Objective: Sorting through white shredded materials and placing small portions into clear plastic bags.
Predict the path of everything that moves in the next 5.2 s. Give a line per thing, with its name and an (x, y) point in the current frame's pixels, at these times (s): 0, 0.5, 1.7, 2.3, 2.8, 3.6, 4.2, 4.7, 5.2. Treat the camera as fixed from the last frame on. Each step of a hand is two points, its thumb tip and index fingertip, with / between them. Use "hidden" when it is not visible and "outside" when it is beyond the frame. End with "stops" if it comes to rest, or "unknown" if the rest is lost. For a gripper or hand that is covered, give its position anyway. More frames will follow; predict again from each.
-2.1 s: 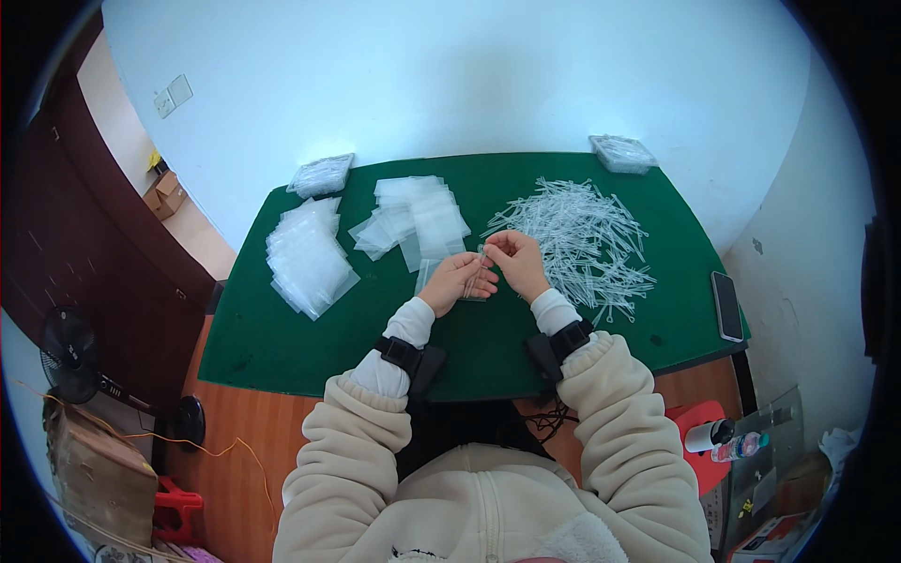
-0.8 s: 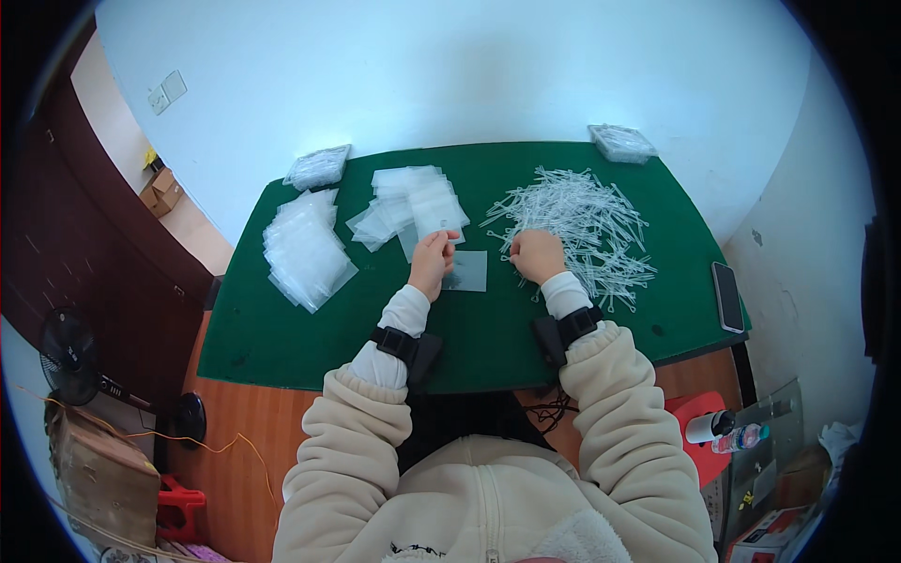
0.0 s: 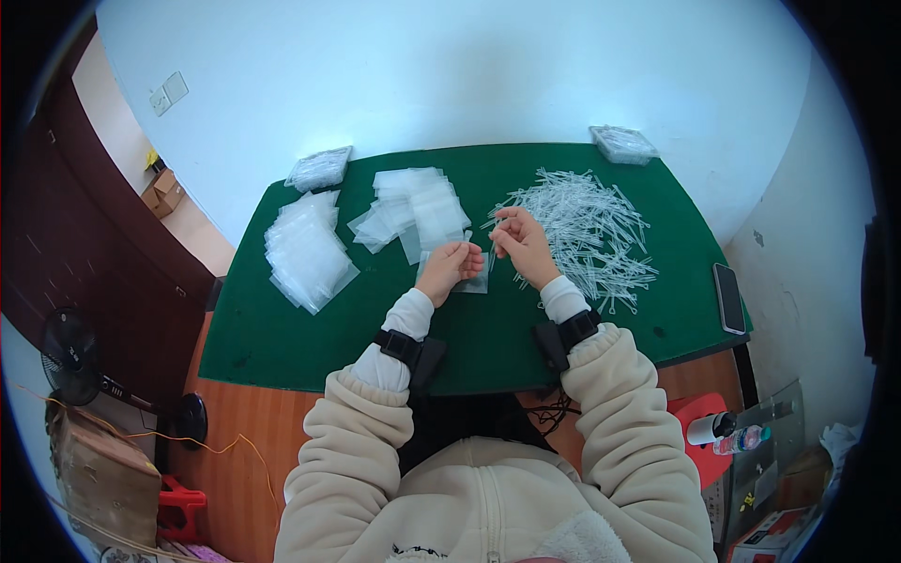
bunch of clear plastic looped sticks: (462, 251) (475, 259) (464, 246) (468, 248) (445, 243) (476, 260) (480, 259) (478, 254) (457, 247)
left hand: (465, 242)/(478, 250) (480, 250)/(493, 260) (469, 243)/(479, 252) (470, 244)/(480, 254) (449, 232)/(462, 238) (479, 248)/(489, 259) (483, 252)/(494, 263) (479, 248)/(490, 259) (458, 239)/(470, 247)
right hand: (495, 233)/(494, 226) (493, 235)/(490, 232) (523, 256)/(518, 241) (525, 249)/(526, 245) (504, 243)/(506, 244) (493, 250)/(495, 242) (494, 246)/(492, 232) (502, 241)/(498, 229) (523, 250)/(521, 250)

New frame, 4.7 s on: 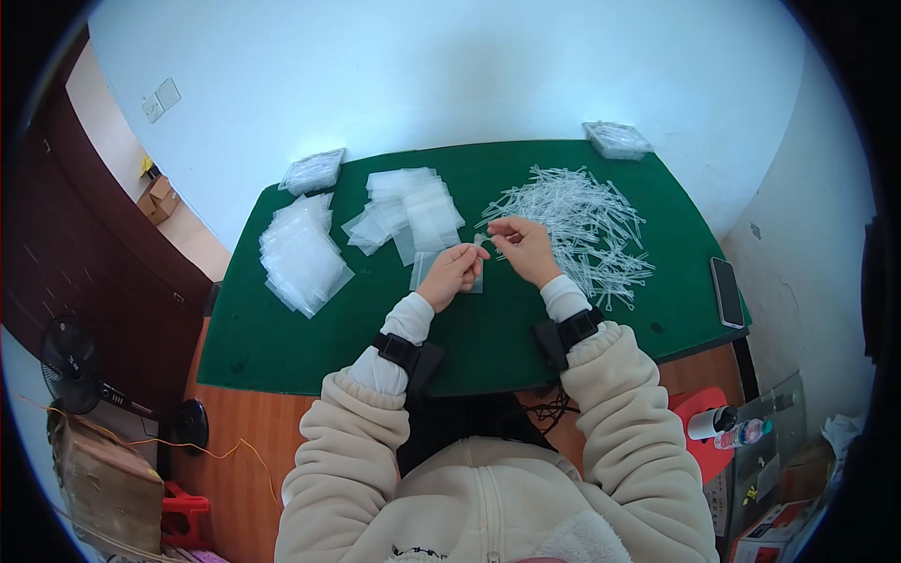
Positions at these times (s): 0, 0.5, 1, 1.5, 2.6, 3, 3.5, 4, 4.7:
bunch of clear plastic looped sticks: (473, 253) (452, 247) (470, 259) (475, 262) (475, 255) (475, 255) (475, 256) (458, 245) (455, 245)
left hand: (474, 248)/(485, 258) (452, 239)/(465, 246) (469, 249)/(478, 259) (479, 253)/(490, 263) (476, 247)/(488, 254) (475, 247)/(487, 256) (473, 248)/(486, 256) (464, 240)/(476, 249) (459, 240)/(470, 248)
right hand: (497, 239)/(493, 228) (518, 248)/(516, 248) (485, 260)/(486, 254) (488, 243)/(485, 224) (490, 242)/(489, 237) (490, 241)/(489, 236) (489, 241)/(487, 238) (518, 242)/(514, 238) (489, 245)/(488, 240)

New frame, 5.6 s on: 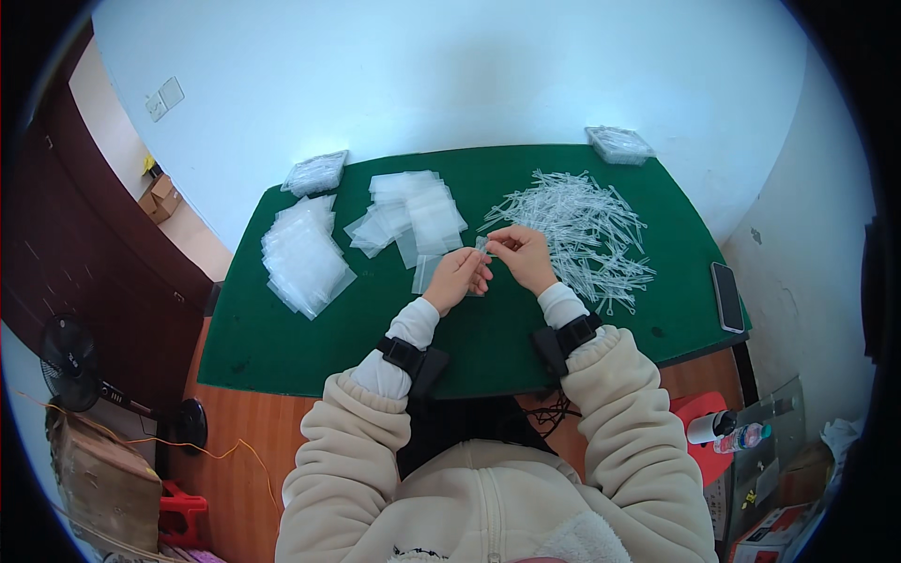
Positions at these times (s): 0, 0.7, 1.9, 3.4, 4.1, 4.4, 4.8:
bunch of clear plastic looped sticks: (476, 259) (478, 259) (479, 267) (449, 245) (476, 267) (480, 269) (478, 262)
left hand: (479, 252)/(488, 263) (477, 251)/(489, 262) (484, 259)/(496, 270) (454, 241)/(465, 245) (480, 255)/(493, 263) stops

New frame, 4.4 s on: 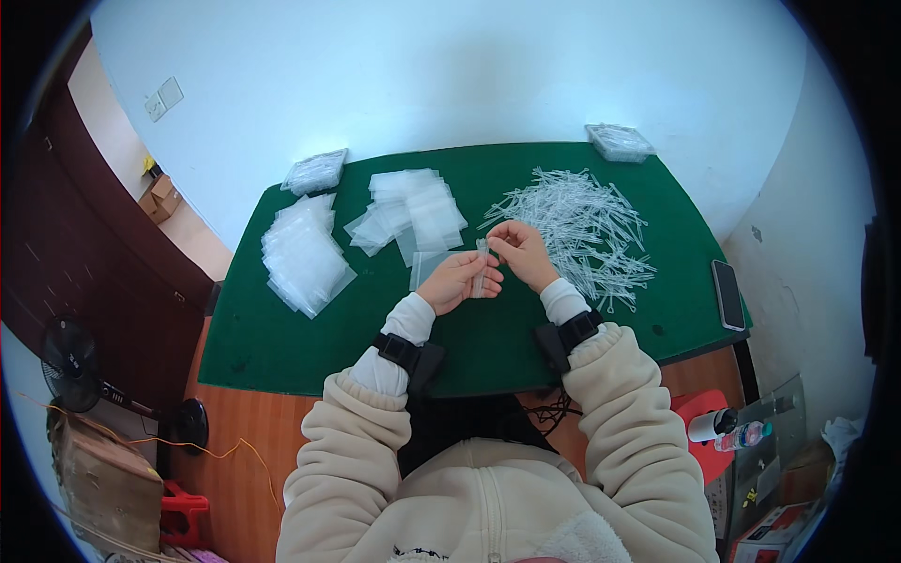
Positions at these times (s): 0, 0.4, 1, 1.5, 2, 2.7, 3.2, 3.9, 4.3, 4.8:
bunch of clear plastic looped sticks: (480, 267) (478, 260) (479, 257) (477, 254) (472, 250) (471, 251) (449, 243) (456, 255) (472, 266) (472, 258)
left hand: (483, 257)/(495, 264) (481, 254)/(493, 264) (482, 254)/(492, 263) (480, 250)/(492, 259) (475, 248)/(486, 253) (474, 248)/(484, 253) (455, 236)/(466, 240) (461, 247)/(469, 256) (477, 252)/(485, 262) (476, 251)/(485, 260)
right hand: (491, 241)/(491, 239) (492, 243)/(487, 240) (492, 243)/(490, 244) (491, 242)/(491, 243) (518, 244)/(513, 238) (522, 259)/(518, 260) (500, 237)/(502, 236) (485, 271)/(483, 267) (486, 256)/(494, 251) (487, 250)/(495, 244)

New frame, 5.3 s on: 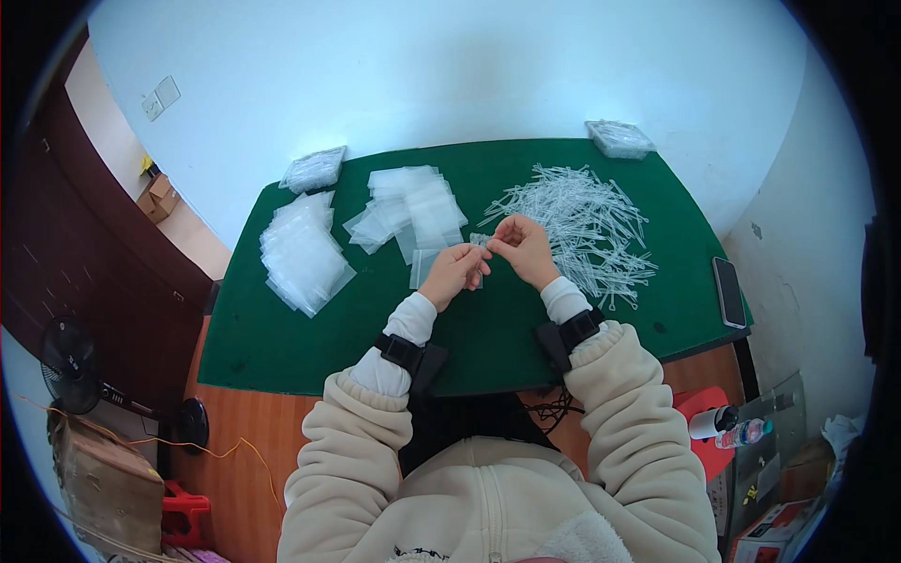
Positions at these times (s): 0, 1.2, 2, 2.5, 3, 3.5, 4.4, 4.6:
bunch of clear plastic looped sticks: (476, 256) (469, 246) (452, 243) (446, 244) (472, 262) (476, 258) (482, 264) (482, 263)
left hand: (478, 248)/(488, 258) (475, 244)/(485, 250) (458, 238)/(468, 244) (445, 235)/(456, 244) (477, 255)/(486, 266) (482, 260)/(493, 263) (487, 269)/(490, 274) (489, 269)/(493, 275)
right hand: (491, 244)/(498, 236) (512, 251)/(504, 247) (500, 236)/(500, 236) (487, 264)/(485, 260) (489, 249)/(489, 242) (489, 248)/(484, 236) (485, 262)/(487, 260) (485, 262)/(486, 259)

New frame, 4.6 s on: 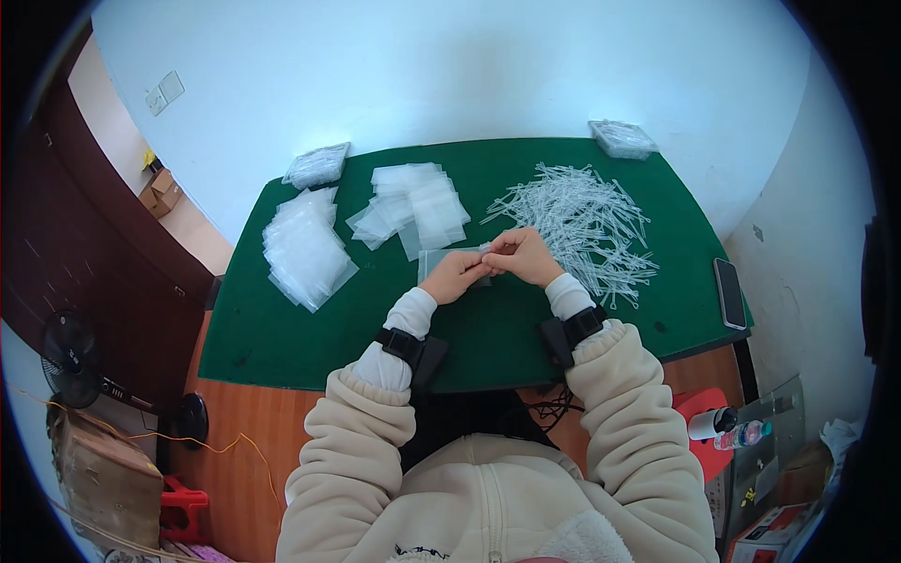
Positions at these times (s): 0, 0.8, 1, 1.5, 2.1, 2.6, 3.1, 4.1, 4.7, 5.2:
bunch of clear plastic looped sticks: (484, 260) (478, 252) (424, 227) (434, 234) (446, 240) (461, 242) (470, 266) (485, 283) (477, 276) (471, 262)
clear plastic zip bag: (453, 267) (453, 267) (451, 267) (471, 269) (477, 266) (477, 253) (490, 298) (481, 319) (477, 274) (470, 260)
left hand: (491, 266)/(495, 272) (482, 256)/(488, 262) (430, 222)/(437, 222) (429, 222)/(438, 223) (441, 225)/(450, 226) (450, 227)/(460, 228) (467, 240)/(477, 247) (473, 291)/(470, 281) (471, 252)/(465, 248) (447, 228)/(447, 228)
right hand: (487, 259)/(488, 257) (489, 253)/(486, 247) (480, 261)/(473, 249) (480, 276)/(471, 263) (474, 279)/(477, 235) (472, 265)/(482, 219) (491, 234)/(496, 220) (481, 258)/(487, 259) (500, 222)/(487, 239) (483, 248)/(486, 254)

